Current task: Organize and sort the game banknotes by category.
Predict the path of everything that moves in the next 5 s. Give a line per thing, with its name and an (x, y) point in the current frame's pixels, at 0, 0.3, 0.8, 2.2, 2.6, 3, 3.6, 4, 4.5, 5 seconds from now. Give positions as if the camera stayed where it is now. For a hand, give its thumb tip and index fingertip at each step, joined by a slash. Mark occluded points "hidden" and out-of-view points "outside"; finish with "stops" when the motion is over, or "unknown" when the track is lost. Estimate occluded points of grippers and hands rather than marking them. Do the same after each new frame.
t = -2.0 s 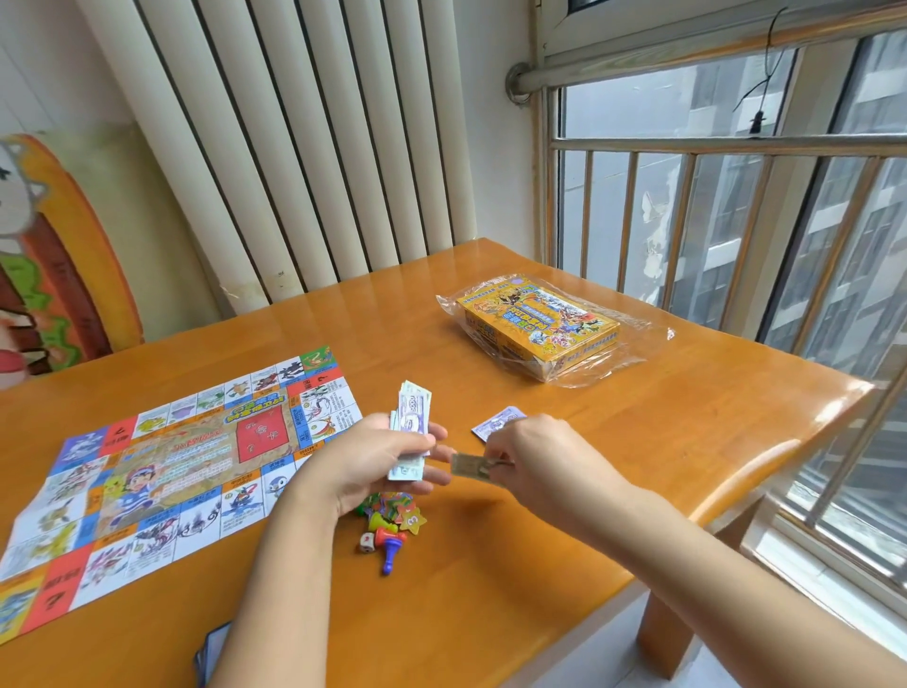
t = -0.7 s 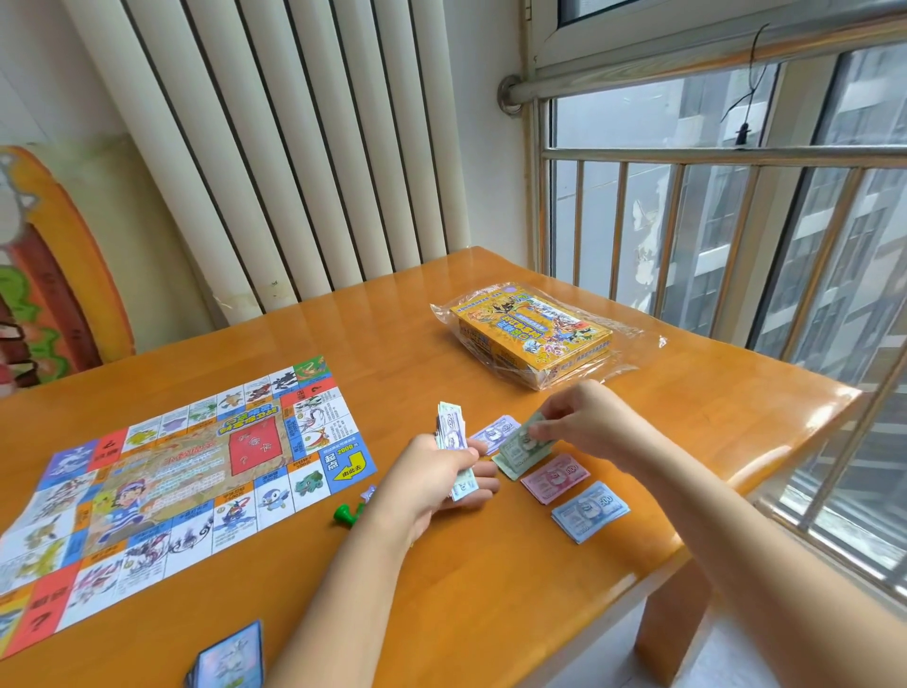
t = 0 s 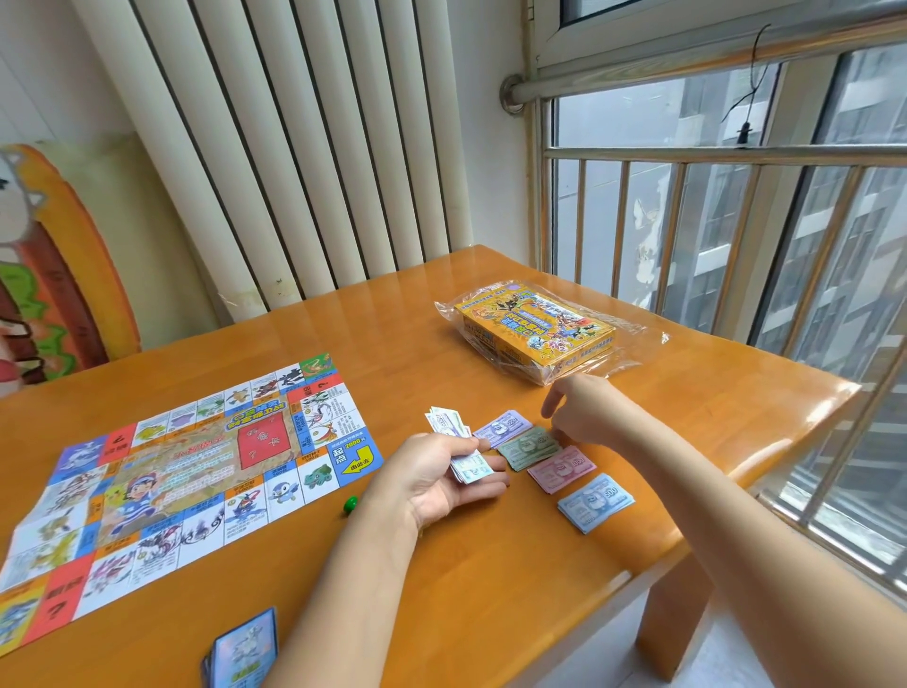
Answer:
stack of mixed-colour game banknotes: (459, 445) (458, 446) (462, 445) (459, 444) (460, 444) (452, 440) (436, 433) (447, 432) (441, 414) (471, 427)
purple game banknote: hidden hidden hidden hidden hidden hidden hidden hidden (443, 400) (493, 400)
left hand: (478, 452)/(492, 458) (478, 451)/(493, 458) (484, 451)/(503, 455) (479, 448)/(501, 444) (479, 448)/(501, 445) (469, 442)/(491, 438) (456, 433)/(455, 423) (466, 430)/(460, 414) (482, 417)/(482, 411) (483, 413)/(511, 415)
right hand: (563, 414)/(544, 415) (549, 432)/(532, 419) (551, 456)/(522, 430) (527, 464)/(503, 441) (524, 466)/(499, 441) (514, 450)/(493, 430) (538, 396)/(520, 400) (539, 390)/(521, 400) (473, 376)/(480, 388) (494, 401)/(504, 411)

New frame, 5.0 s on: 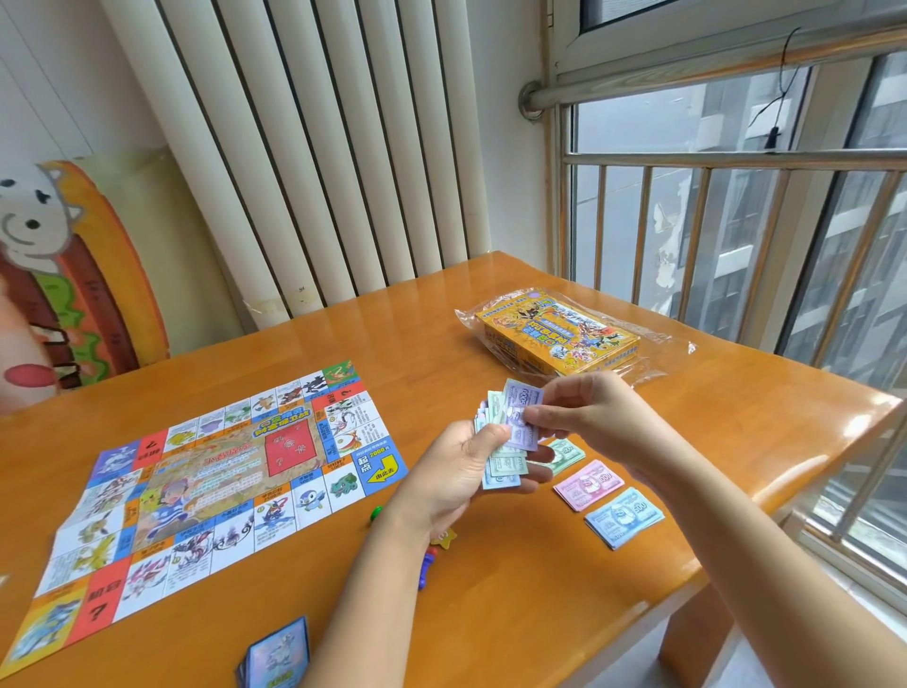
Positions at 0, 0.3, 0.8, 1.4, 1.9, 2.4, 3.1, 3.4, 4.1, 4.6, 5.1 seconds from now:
stack of mixed-colour game banknotes: (497, 440) (484, 433) (481, 437) (464, 439) (467, 441) (464, 424) (494, 440) (492, 443) (479, 442) (487, 434) (425, 447)
purple game banknote: (522, 414) (522, 416) (517, 425) (523, 430) (526, 437) stops
green game banknotes: hidden hidden hidden (469, 421) (471, 423) (496, 404) (540, 438) (544, 437) (562, 432) (532, 455) (491, 486)
left hand: (509, 425)/(538, 428) (499, 421)/(518, 422) (496, 430)/(507, 428) (474, 436)/(482, 434) (478, 436)/(487, 431) (497, 418)/(496, 409) (514, 429)/(531, 432) (530, 441)/(530, 435) (483, 429)/(506, 430) (525, 436)/(519, 428) (466, 433)/(454, 455)
right hand: (521, 414)/(531, 424) (528, 398)/(529, 403) (526, 405)/(516, 403) (544, 414)/(553, 428) (557, 408)/(541, 409) (509, 392)/(515, 410) (542, 444)/(539, 404) (552, 430)/(547, 406) (570, 433)/(570, 422) (534, 442)/(531, 438) (507, 479)/(510, 481)

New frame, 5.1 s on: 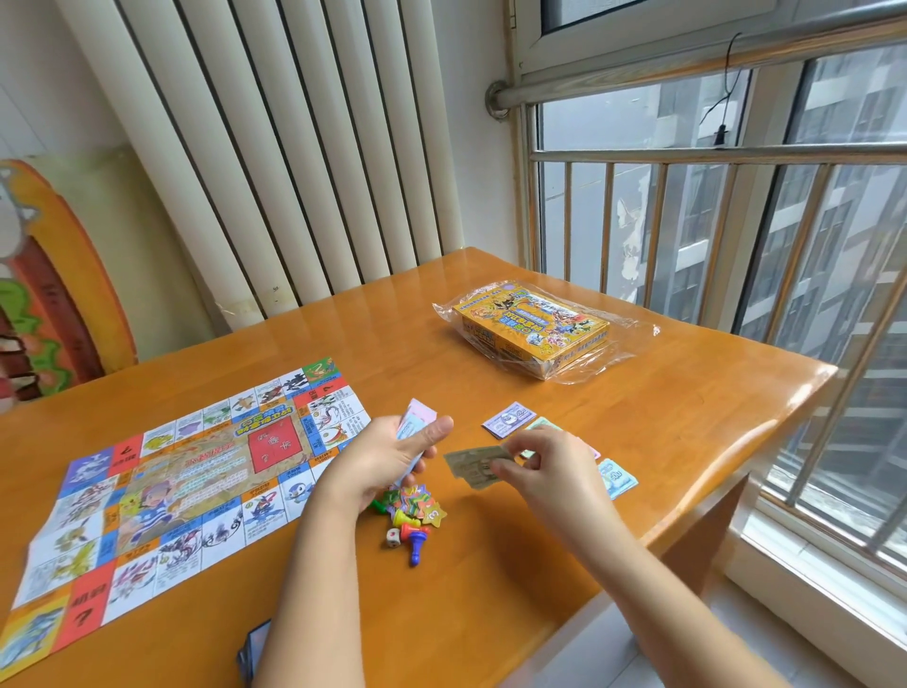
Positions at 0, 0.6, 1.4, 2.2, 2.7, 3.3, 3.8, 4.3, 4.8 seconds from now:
stack of mixed-colour game banknotes: (412, 433) (430, 452) (475, 444) (469, 447) (468, 447) (483, 451) (514, 445) (519, 429) (507, 410)
green game banknotes: (478, 465) (470, 480) (539, 409) (530, 437) (539, 434) stops
blue game banknote: hidden hidden hidden hidden hidden (486, 448) (519, 439) (522, 420) (540, 408)
left hand: (451, 416)/(441, 440) (468, 463)/(460, 463) (493, 426)/(504, 438) (488, 429)/(500, 441) (486, 428)/(500, 440) (472, 378)/(517, 449) (508, 399)/(545, 443) (521, 408)/(552, 418) (524, 407)/(546, 396)
right hand: (492, 457)/(496, 459) (488, 467)/(478, 463) (541, 403)/(548, 399) (549, 419)/(551, 412) (548, 413)/(543, 409) (489, 432)/(483, 404) (513, 434)/(502, 404) (518, 412)/(521, 378) (530, 413)/(541, 403)

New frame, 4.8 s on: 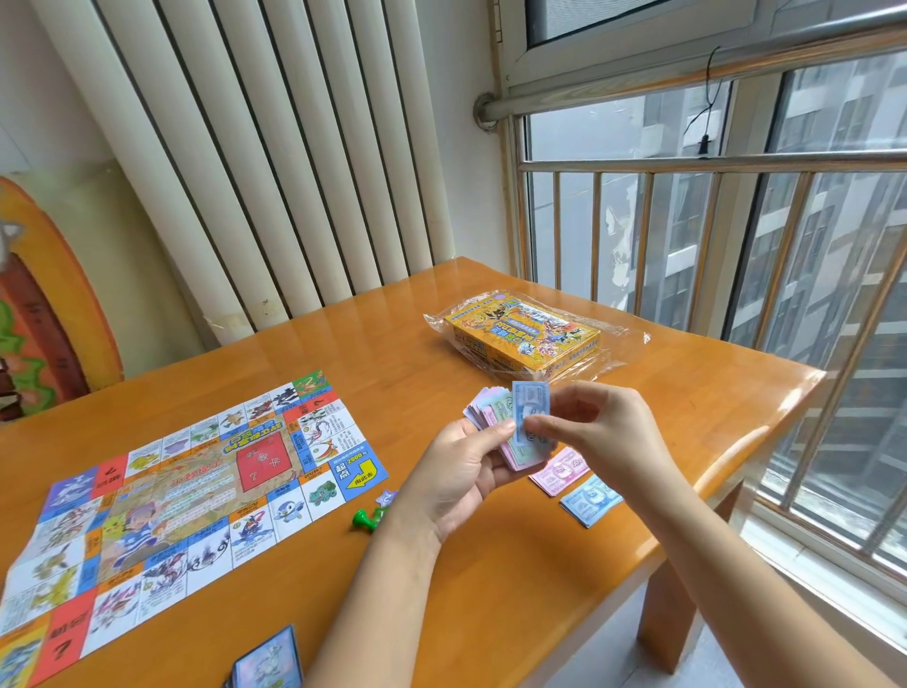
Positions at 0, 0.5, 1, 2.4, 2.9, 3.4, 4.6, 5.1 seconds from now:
stack of mixed-colour game banknotes: (499, 423) (513, 476) (532, 495) (537, 491) (532, 466) (523, 443) (493, 425) (505, 429)
blue game banknote: (531, 420) (612, 426) (611, 495) stops
green game banknotes: hidden (523, 472) (541, 491) (545, 487) (550, 454) (571, 416) (549, 430) (560, 450)
left hand: (515, 420)/(537, 407) (520, 473)/(541, 478) (538, 492)/(561, 499) (542, 488)/(563, 490) (547, 452)/(560, 454) (543, 454)/(553, 438) (541, 440)/(534, 412) (549, 455)/(547, 424)
right hand: (522, 426)/(533, 415) (615, 420)/(600, 430) (598, 480)/(592, 479) (586, 516)/(561, 484) (567, 447)/(576, 445) (572, 427)/(569, 439) (554, 445)/(564, 436) (555, 409)/(572, 429)

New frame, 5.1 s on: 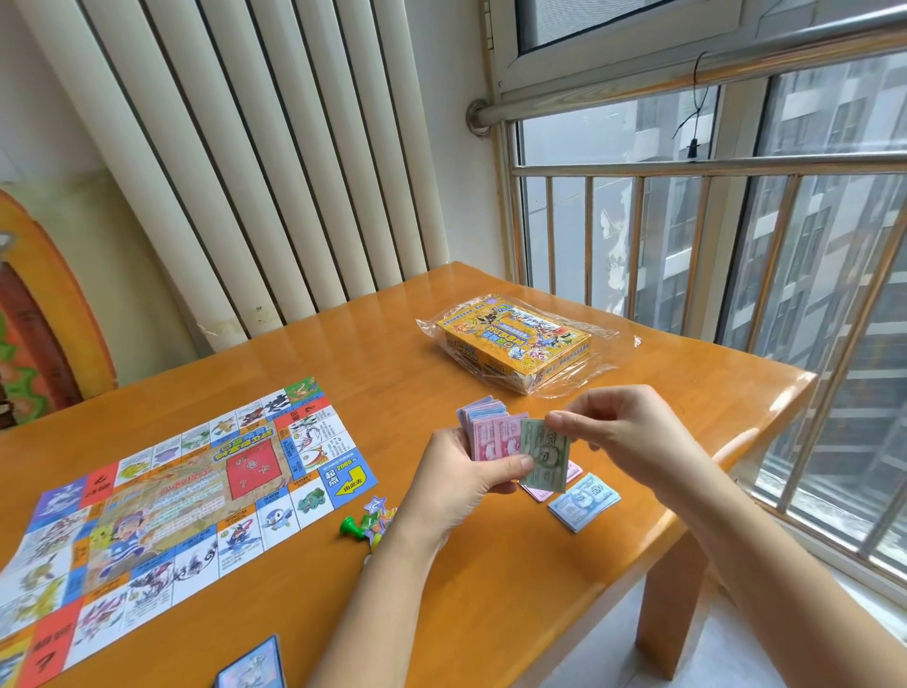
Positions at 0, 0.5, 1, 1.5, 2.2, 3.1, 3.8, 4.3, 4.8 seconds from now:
stack of mixed-colour game banknotes: (490, 434) (481, 433) (478, 433) (485, 437) (417, 452) (414, 447) (447, 455) (446, 457) (429, 445)
green game banknotes: (546, 455) (541, 454) (560, 456) (540, 462) (466, 482) (466, 464) (519, 439) (515, 453) (515, 454)
pink game banknotes: hidden hidden hidden hidden hidden hidden (451, 466) (452, 465) (435, 453)
left hand: (535, 461)/(533, 429) (530, 454)/(527, 431) (522, 446)/(515, 432) (522, 451)/(520, 451) (439, 441)/(456, 459) (435, 437)/(450, 453) (463, 443)/(475, 460) (464, 450)/(477, 458) (448, 428)/(458, 437)
right hand: (541, 414)/(557, 433) (543, 427)/(538, 421) (560, 445)/(559, 429) (542, 450)/(540, 442) (483, 474)/(484, 472) (486, 457)/(485, 457) (524, 430)/(530, 421) (518, 434)/(523, 427) (519, 404)/(521, 416)

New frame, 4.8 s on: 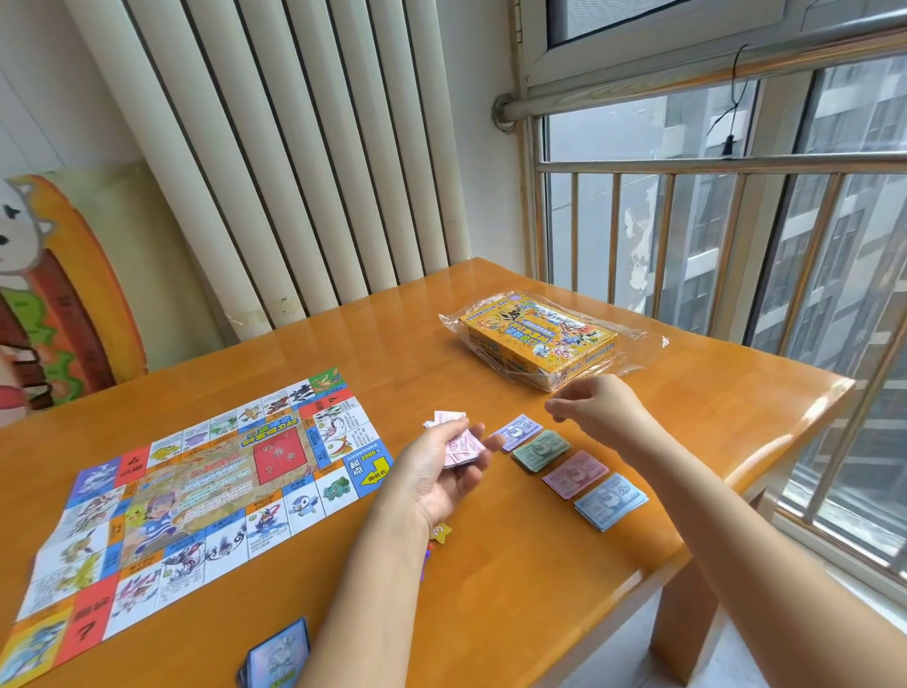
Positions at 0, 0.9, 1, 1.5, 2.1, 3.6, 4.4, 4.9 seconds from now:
stack of mixed-colour game banknotes: (455, 438) (512, 437) (509, 433) (515, 441) (511, 426) (521, 429) stops
pink game banknotes: (461, 447) (528, 442) (534, 442) (582, 436) (578, 451) (580, 444) (595, 423) (587, 467)
left hand: (474, 422)/(484, 432) (513, 436)/(541, 449) (516, 434)/(541, 438) (515, 452)/(539, 445) (538, 447)/(542, 427) (555, 453)/(547, 434) (521, 435)/(554, 435) (536, 458)/(551, 442)
right hand: (544, 402)/(547, 414) (529, 432)/(518, 415) (537, 430)/(533, 442) (574, 435)/(570, 432) (574, 448)/(569, 451) (574, 456)/(565, 446) (601, 421)/(587, 419) (591, 436)/(566, 431)

